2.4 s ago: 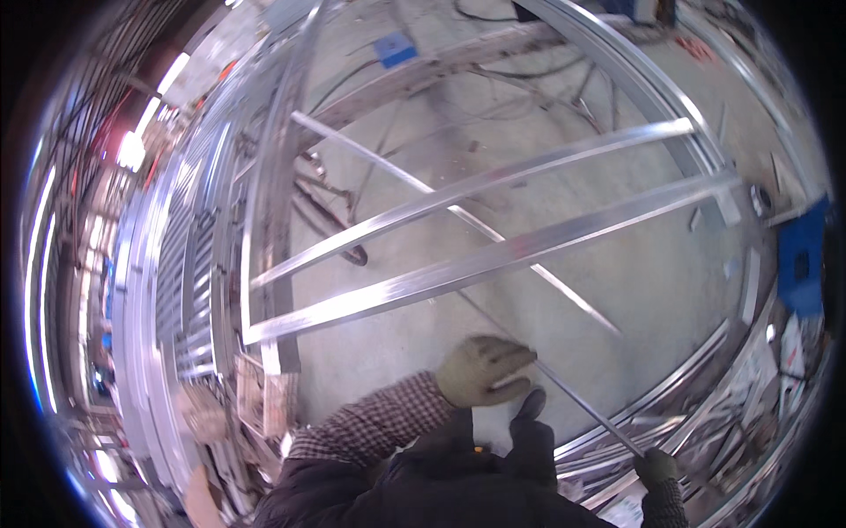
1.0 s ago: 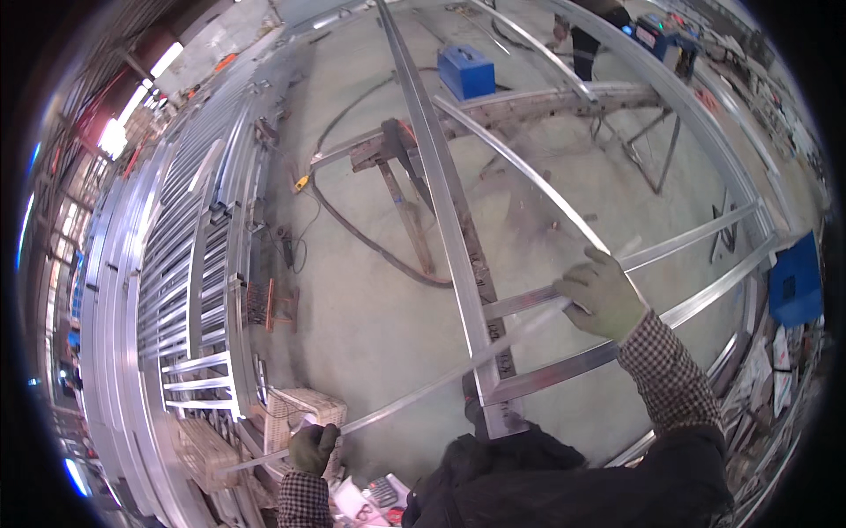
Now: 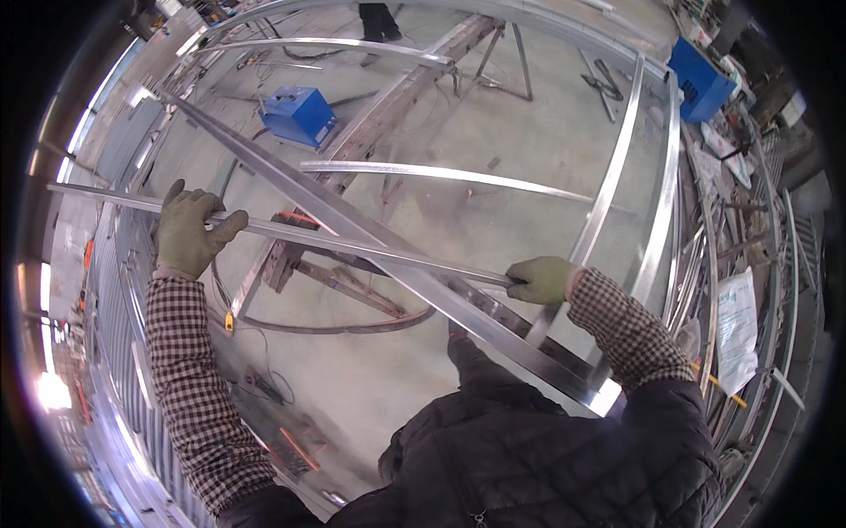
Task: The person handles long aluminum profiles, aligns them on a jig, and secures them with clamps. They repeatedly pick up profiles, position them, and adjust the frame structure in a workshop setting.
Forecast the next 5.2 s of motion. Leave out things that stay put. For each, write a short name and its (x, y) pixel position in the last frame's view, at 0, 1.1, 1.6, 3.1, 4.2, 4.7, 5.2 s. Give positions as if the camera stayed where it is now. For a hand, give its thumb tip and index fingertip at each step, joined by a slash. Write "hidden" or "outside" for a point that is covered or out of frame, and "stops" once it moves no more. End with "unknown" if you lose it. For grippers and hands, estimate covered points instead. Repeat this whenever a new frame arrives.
thin aluminum bar: (317, 240) (345, 217) (365, 224) (389, 248) hidden hidden hidden
left hand: (242, 218)/(217, 215) (340, 203)/(329, 196) (328, 201)/(322, 193) (300, 190)/(299, 183) (314, 422)/(321, 427) (304, 444)/(313, 446) (248, 426)/(256, 432)
right hand: (511, 295)/(512, 283) (504, 316)/(516, 320) (491, 319)/(508, 322) (563, 345)/(563, 347) (390, 240)/(386, 226) (354, 194)/(363, 172) (304, 161)/(327, 149)

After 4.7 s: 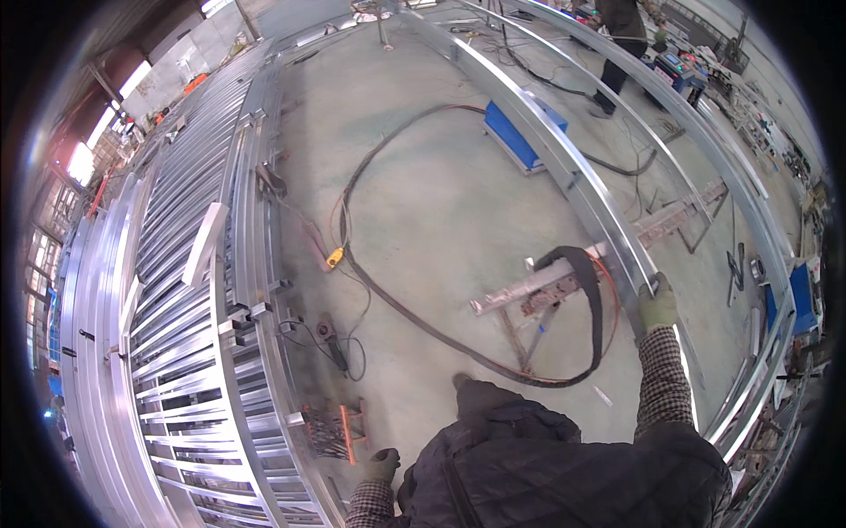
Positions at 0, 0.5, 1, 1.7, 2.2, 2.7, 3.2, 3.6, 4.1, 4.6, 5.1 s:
thin aluminum bar: hidden hidden hidden (483, 58) (499, 55) (499, 42) (490, 30) (493, 33) (490, 45) (508, 120) (503, 132)
left hand: (394, 449)/(396, 452) (327, 395)/(328, 403) (339, 274)/(337, 283) (378, 170)/(374, 180) (387, 128)/(380, 139) (454, 49)/(456, 51) (480, 59)/(485, 59) (504, 82)/(508, 83) (481, 70)/(485, 72) (470, 70)/(476, 73) (465, 71)/(472, 73)
right hand: (646, 287)/(658, 275) (614, 218)/(630, 224) (630, 225)/(636, 239) (616, 195)/(622, 212) (528, 129)/(541, 135) (532, 121)/(537, 132) (560, 121)/(569, 123) (525, 100)/(533, 98) (531, 112)/(537, 116) (514, 114)/(519, 122) (511, 111)/(515, 119)

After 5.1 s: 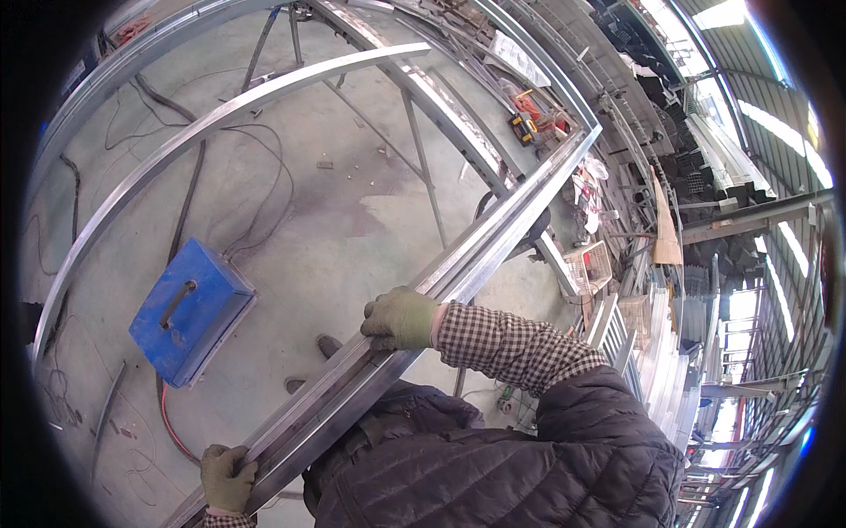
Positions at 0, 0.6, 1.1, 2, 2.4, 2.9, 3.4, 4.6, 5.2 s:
thin aluminum bar: (354, 350) (343, 360) (317, 388) (222, 482) (299, 401) (289, 408) (264, 437) hidden hidden
left hand: (253, 469)/(243, 455) (244, 476)/(232, 462) (205, 493)/(201, 490) (180, 525)/(179, 526) outside outside outside unknown
right hand: (378, 347)/(375, 335) (367, 355)/(348, 344) (362, 360)/(350, 346) (277, 448)/(283, 435) (252, 470)/(243, 462) (224, 489)/(222, 477) (227, 485)/(221, 471) (171, 506)/(162, 489) unknown

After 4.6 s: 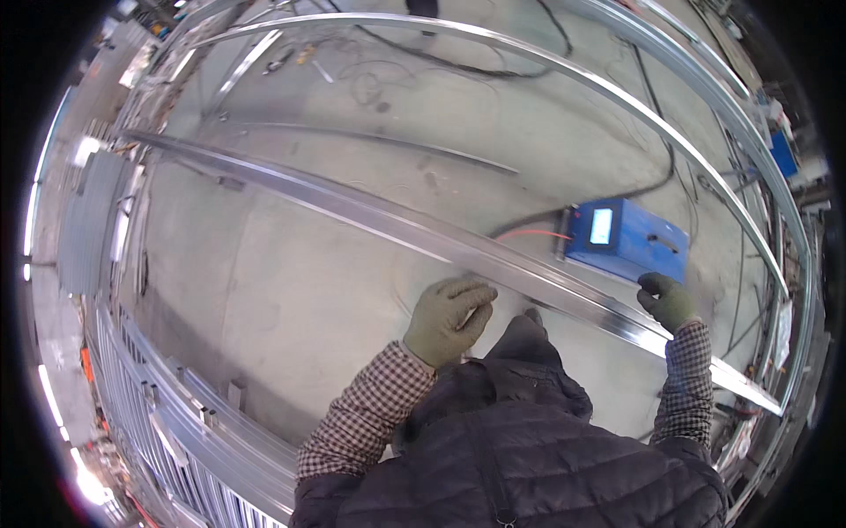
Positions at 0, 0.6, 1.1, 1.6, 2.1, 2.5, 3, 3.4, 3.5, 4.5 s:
left hand: (491, 301)/(495, 288) (309, 302)/(309, 297) (230, 277)/(233, 274) (173, 148)/(175, 143) (182, 133)/(185, 130) (183, 135)/(186, 133) (183, 137)/(186, 136) (182, 138)/(185, 137) (181, 137)/(184, 137) (178, 135)/(180, 132)
right hand: (645, 300)/(646, 286) (362, 171)/(360, 164) (279, 157)/(288, 153) (255, 150)/(268, 152) (238, 150)/(251, 152) (240, 154)/(251, 158) (243, 152)/(254, 156) (241, 150)/(253, 153) (241, 149)/(254, 152) (248, 148)/(259, 147)

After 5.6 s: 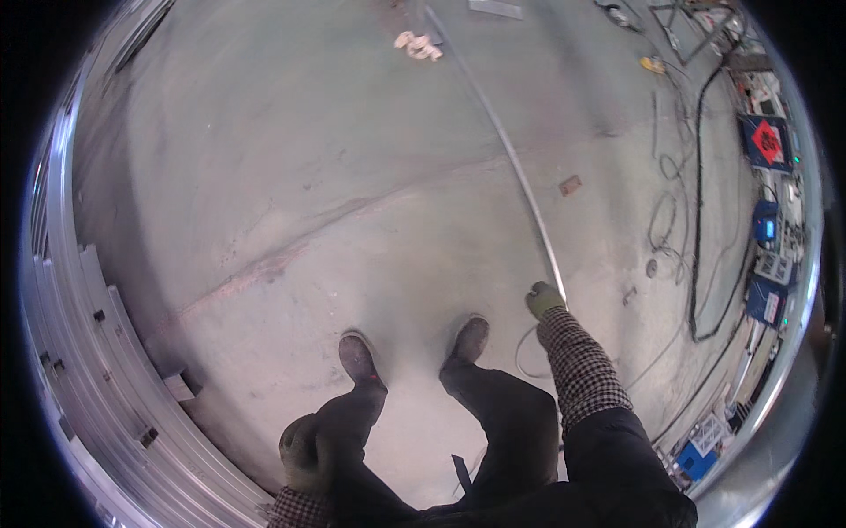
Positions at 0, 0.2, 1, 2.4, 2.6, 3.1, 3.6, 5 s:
thin aluminum bar: (547, 246) (544, 229) (572, 253) hidden hidden hidden hidden hidden
left hand: (330, 439)/(320, 426) (329, 422)/(326, 414) (341, 427)/(337, 413) unknown
right hand: (529, 295)/(533, 289) (542, 265)/(557, 250) (579, 324)/(581, 320) (608, 518)/(602, 482) unknown

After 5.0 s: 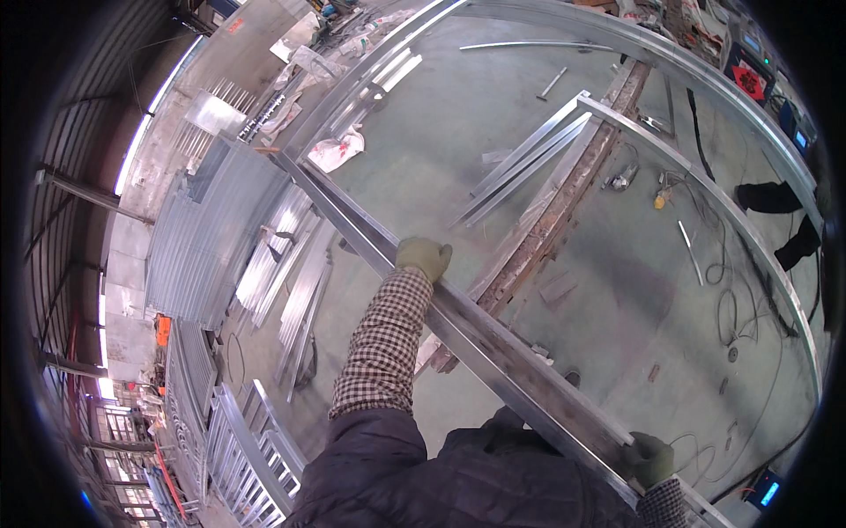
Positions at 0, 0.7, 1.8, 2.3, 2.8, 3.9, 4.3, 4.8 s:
thin aluminum bar: (463, 301) (534, 386) (534, 383) (555, 438) (551, 454) (547, 454) (542, 461) (550, 454)
left hand: (449, 247)/(433, 258) (445, 301)/(443, 293) (438, 305)/(437, 295) (486, 363)/(481, 351) (457, 353)/(454, 348) (481, 361)/(467, 350) (483, 357)/(468, 349) (485, 350)/(473, 341)
right hand: (626, 450)/(630, 438) (592, 449)/(605, 435) (595, 447)/(598, 446) (633, 500)/(634, 498) (637, 512)/(634, 512) unknown

